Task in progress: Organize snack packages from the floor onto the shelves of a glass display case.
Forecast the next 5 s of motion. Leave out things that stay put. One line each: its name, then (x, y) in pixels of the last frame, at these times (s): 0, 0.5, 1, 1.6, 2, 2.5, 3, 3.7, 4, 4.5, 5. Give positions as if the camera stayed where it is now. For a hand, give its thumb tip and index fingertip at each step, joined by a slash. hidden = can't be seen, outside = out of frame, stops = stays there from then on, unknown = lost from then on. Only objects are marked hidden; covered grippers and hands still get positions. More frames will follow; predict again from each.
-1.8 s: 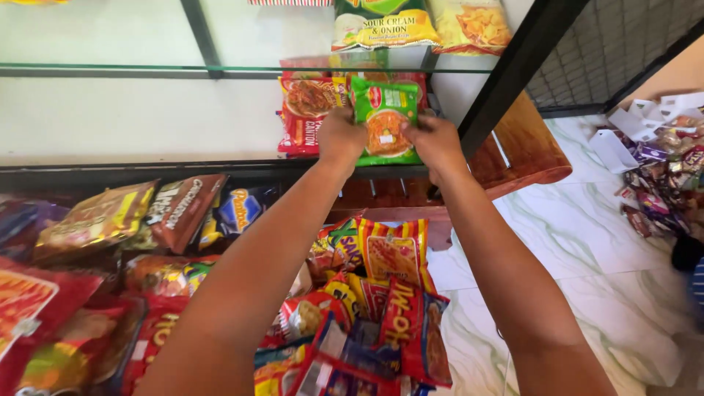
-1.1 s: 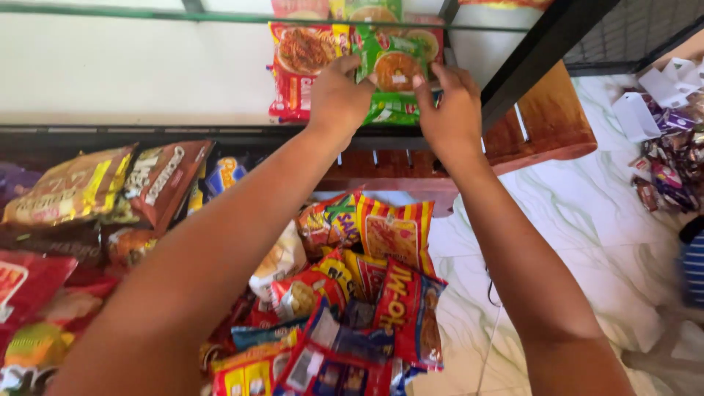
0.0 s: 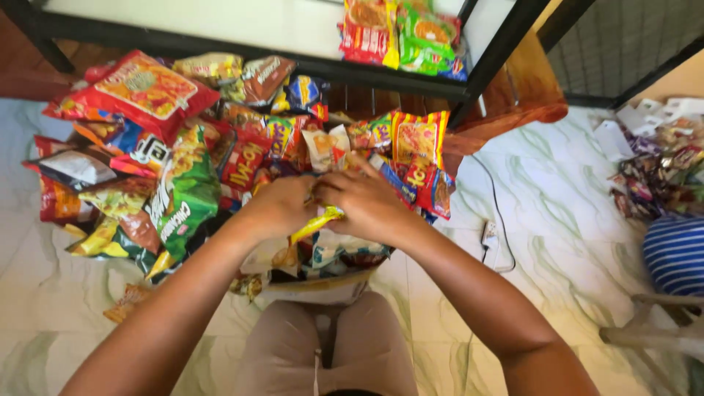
red and yellow Ho-Mi packet: (316, 223) (326, 136) (334, 126) (388, 108) (368, 68) (375, 12) (378, 51) (365, 17) stops
red and blue Ho-Mi packet: (391, 179) (391, 179) (391, 179) (391, 179) (391, 179) (391, 179) (391, 179) (368, 200) (343, 150) (360, 189) (367, 153)
left hand: (321, 210)/(317, 189) (299, 120)/(262, 94) (323, 97)/(304, 97) (371, 126)/(363, 113) (368, 65)/(366, 74) (372, 24)/(352, 8) (373, 59)/(353, 50) (350, 180)/(330, 147) (360, 189)/(335, 134) (348, 186)/(315, 139) (369, 133)/(366, 132)
right hand: (332, 229)/(315, 197) (354, 127)/(343, 128) (364, 139)/(362, 123) (411, 102)/(413, 59) (383, 101)/(388, 80) (400, 42)/(399, 32) (384, 123)/(386, 117) (363, 176)/(369, 156) (375, 138)/(378, 124) (383, 173)/(374, 166) (380, 160)/(381, 140)

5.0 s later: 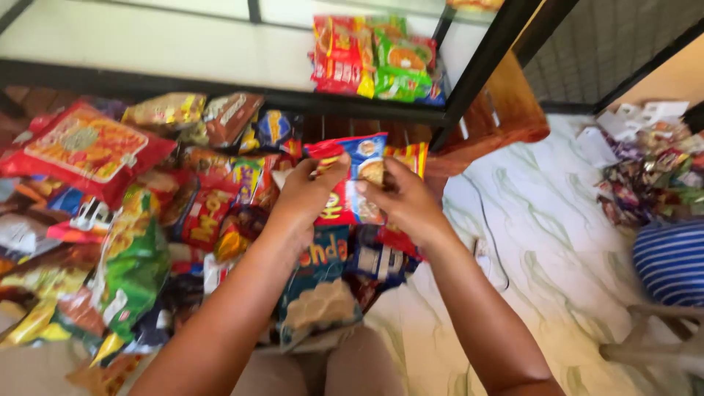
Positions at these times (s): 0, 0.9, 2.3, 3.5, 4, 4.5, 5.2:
red and blue Ho-Mi packet: (347, 179) (287, 50) hidden outside stops
red and blue Ho-Mi packet: (398, 240) (398, 240) (398, 240) (311, 105) (289, 83) (284, 65) (282, 56)
left hand: (347, 160)/(344, 157) (286, 54)/(284, 66) (373, 189)/(367, 186) (300, 130)/(285, 132) (274, 94)/(262, 104) (275, 100)/(274, 81) (333, 183)/(331, 174)
right hand: (360, 186)/(360, 165) (345, 79)/(348, 64) (420, 193)/(422, 184) (345, 126)/(349, 125) (295, 121)/(303, 92) (293, 87)/(292, 76) (353, 192)/(350, 182)

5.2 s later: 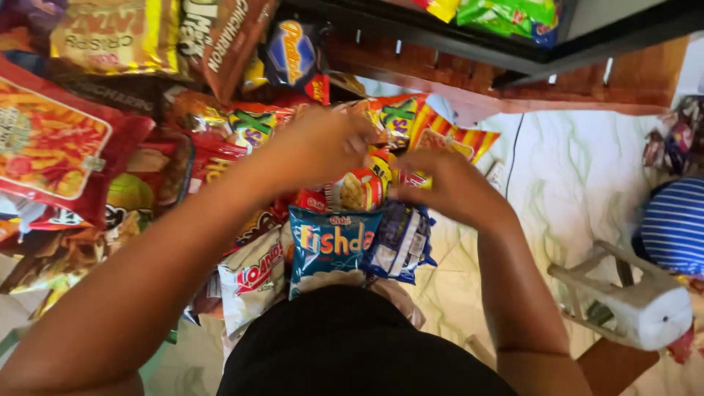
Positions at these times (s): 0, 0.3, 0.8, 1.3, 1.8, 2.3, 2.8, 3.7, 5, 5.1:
blue beef noodle packet: (399, 240) (395, 243) (361, 171) (343, 137) (359, 104) outside outside outside hidden hidden
blue beef noodle packet: hidden hidden hidden (405, 254) (405, 254) (405, 254) (405, 254) (405, 254) (444, 255) (446, 256)
left hand: (369, 165)/(371, 139) (395, 217)/(395, 198) (356, 122)/(364, 132) (328, 131)/(324, 70) (350, 105)/(330, 56) outside outside outside (430, 242)/(432, 226) (424, 244)/(427, 231)
right hand: (391, 189)/(393, 160) (399, 235)/(396, 196) (365, 216)/(365, 214) (365, 151)/(392, 78) (395, 84)/(390, 69) (371, 8)/outside outside outside (432, 256)/(453, 227) (443, 258)/(461, 238)

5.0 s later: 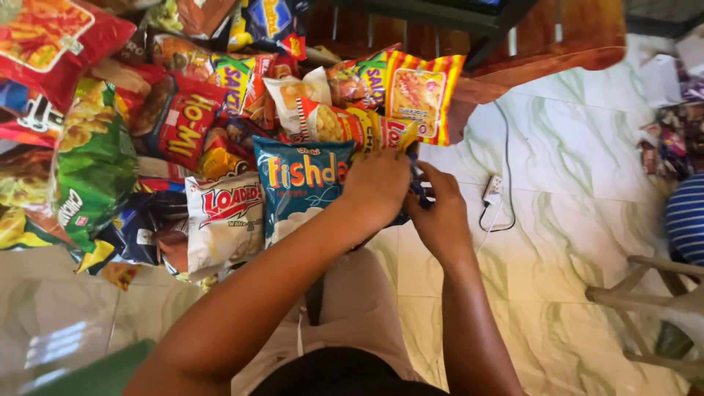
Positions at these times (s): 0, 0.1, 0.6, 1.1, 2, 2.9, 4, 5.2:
blue beef noodle packet: (416, 187) (416, 181) (340, 185) (275, 224) (98, 287) (132, 188) outside outside
left hand: (401, 183)/(401, 167) (395, 183)/(396, 172) (335, 163)/(324, 143) (256, 174)/(260, 165) (137, 188)/(164, 149) (234, 146)/(203, 92) outside outside
right hand: (406, 197)/(420, 162) (415, 190)/(426, 161) (378, 204)/(381, 177) (373, 164)/(370, 147) (291, 177)/(298, 144) (308, 164)/(324, 123) outside outside

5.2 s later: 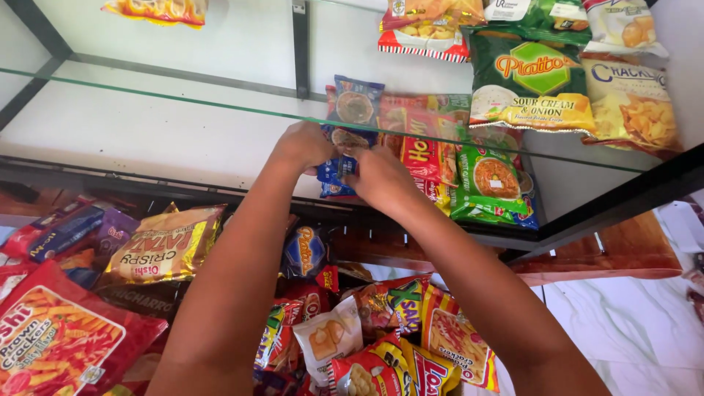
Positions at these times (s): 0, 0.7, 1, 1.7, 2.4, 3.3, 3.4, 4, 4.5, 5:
red and blue Ho-Mi packet: hidden (347, 173) (351, 172) hidden hidden hidden hidden (358, 238) stops
blue beef noodle packet: (343, 160) (355, 109) stops
dark red noodle packet: outside outside outside outside outside outside outside outside outside (399, 382)
left hand: (342, 154)/(325, 158) (349, 112)/(337, 84) (346, 167)/(334, 156) (379, 283)/(360, 262) outside outside outside outside outside (364, 298)/(338, 279)
right hand: (345, 180)/(352, 162) (369, 101)/(366, 92) (377, 170)/(364, 153) (432, 343)/(418, 317) outside outside outside outside outside (407, 357)/(422, 309)

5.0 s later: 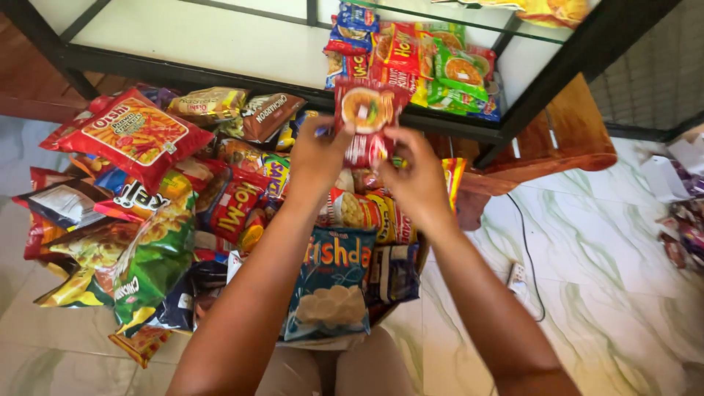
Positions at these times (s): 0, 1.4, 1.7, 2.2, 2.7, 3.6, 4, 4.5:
dark red noodle packet: (366, 121) hidden hidden hidden hidden (342, 67) (342, 67) hidden
blue beef noodle packet: (394, 273) (394, 273) (394, 273) (415, 247) (369, 246) (362, 254) (344, 199) (343, 63)
right hand: (376, 163)/(389, 131) (383, 155)/(383, 140) (405, 241)/(406, 225) (411, 237)/(418, 228) (413, 283)/(416, 259) (386, 223)/(378, 226) (372, 208)/(388, 191) (357, 79)/(367, 68)

